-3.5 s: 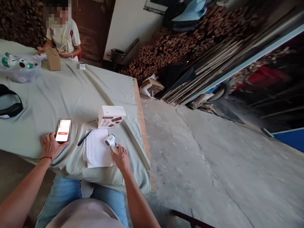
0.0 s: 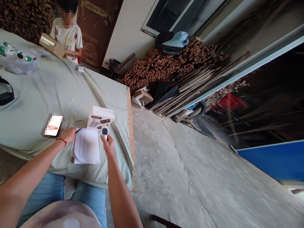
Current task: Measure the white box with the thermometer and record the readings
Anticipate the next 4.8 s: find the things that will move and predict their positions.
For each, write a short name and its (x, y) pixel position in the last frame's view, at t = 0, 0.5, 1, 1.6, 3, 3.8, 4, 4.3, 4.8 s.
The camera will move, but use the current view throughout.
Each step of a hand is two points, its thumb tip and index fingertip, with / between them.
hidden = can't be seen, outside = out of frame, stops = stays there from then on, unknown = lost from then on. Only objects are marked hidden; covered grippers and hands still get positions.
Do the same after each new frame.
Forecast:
white and blue infrared thermometer: (105, 134) (110, 142) stops
black pen: (78, 130) (85, 151) (103, 160) (96, 167) stops
left hand: (76, 134)/(76, 135) (90, 149)/(86, 151) (78, 172)/(83, 166) stops
right hand: (101, 136)/(102, 139) (97, 146)/(95, 141) (95, 153)/(92, 153) (87, 162)/(86, 163) stops

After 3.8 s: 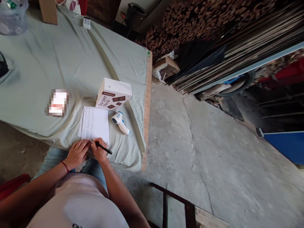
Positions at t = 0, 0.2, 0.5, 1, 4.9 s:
white and blue infrared thermometer: (121, 123) (121, 123) (121, 123) (121, 123) (111, 108)
white Super Meal box: (114, 96) (114, 96) (114, 96) (114, 96) (109, 89)
black pen: (102, 147) (102, 147) (102, 147) (103, 147) (107, 130)
left hand: (85, 152)/(91, 143) (85, 151)/(91, 144) (85, 151)/(91, 144) (85, 151)/(91, 144) (94, 101)/(91, 95)
right hand: (94, 141)/(93, 143) (94, 142)/(93, 143) (94, 142)/(93, 143) (95, 141)/(94, 143) (109, 112)/(106, 114)

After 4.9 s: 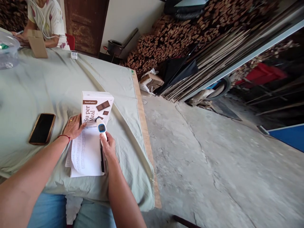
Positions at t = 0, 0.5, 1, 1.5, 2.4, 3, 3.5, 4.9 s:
white and blue infrared thermometer: (102, 130) (101, 131) (108, 132) (110, 138) stops
black pen: (102, 156) (102, 156) (102, 156) (99, 162) (100, 185) stops
left hand: (85, 123)/(82, 116) (85, 123)/(82, 115) (83, 123)/(79, 119) (85, 123)/(82, 123) (77, 173)/(80, 157) stops
right hand: (101, 134)/(99, 136) (101, 135)/(100, 135) (109, 138)/(111, 135) (101, 153)/(98, 146) (88, 174)/(86, 173) stops

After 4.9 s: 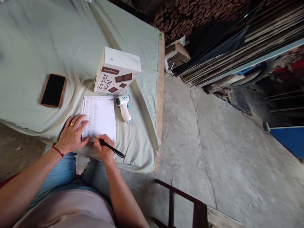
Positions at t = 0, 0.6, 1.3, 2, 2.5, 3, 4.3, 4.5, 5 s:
white and blue infrared thermometer: (123, 107) (123, 107) (123, 107) (120, 102) (130, 93) (119, 87) (117, 90) (118, 90) (120, 90)
white Super Meal box: (117, 72) (117, 72) (117, 72) (112, 73) (110, 62) (111, 59) (116, 57) (116, 57) (119, 56)
black pen: (110, 147) (109, 147) (110, 149) (99, 115) stops
left hand: (87, 136)/(90, 124) (87, 136)/(90, 124) (88, 136)/(90, 124) (95, 92)/(90, 76) (93, 78)/(91, 76) (92, 78)/(89, 76) (93, 79)/(90, 76) stops
right hand: (98, 140)/(96, 139) (98, 141)/(96, 140) (98, 140)/(97, 142) (116, 113)/(118, 105) (127, 97)/(119, 98) (116, 94)/(109, 93) (116, 96)/(114, 94) stops

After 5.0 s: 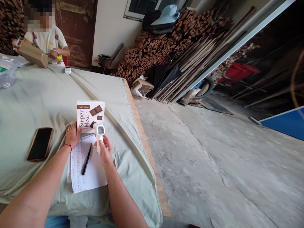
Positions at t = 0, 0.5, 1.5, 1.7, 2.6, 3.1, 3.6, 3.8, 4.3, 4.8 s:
white and blue infrared thermometer: (100, 135) (100, 136) (102, 147) (103, 150) (108, 151) stops
white Super Meal box: (91, 115) (91, 115) (91, 127) stops
black pen: (87, 159) (87, 159) (87, 159) (87, 159) (85, 163) (97, 181) (97, 188) (96, 188) stops
left hand: (81, 126)/(79, 123) (81, 126)/(79, 123) (81, 141)/(78, 132) (82, 148)/(80, 138) (78, 159)/(82, 149) (78, 177)/(81, 158) stops
right hand: (100, 140)/(100, 134) (102, 140)/(99, 136) (101, 152)/(106, 145) (103, 156)/(106, 150) (93, 156)/(89, 154) (91, 174)/(90, 171) (86, 180)/(86, 181) stops

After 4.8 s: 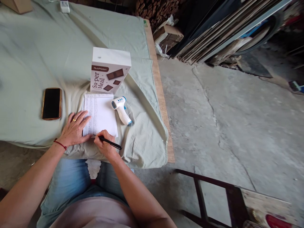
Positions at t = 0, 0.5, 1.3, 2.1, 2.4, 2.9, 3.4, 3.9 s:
black pen: (108, 141) (109, 142) (109, 141) (110, 141) (110, 141) (111, 141) (112, 141) (115, 143)
right hand: (97, 137)/(97, 138) (97, 137)/(97, 138) (98, 137)/(98, 137) (98, 137)/(98, 138) (98, 137)/(99, 138) (99, 137)/(99, 138) (100, 137)/(100, 138) (103, 134)/(101, 135)

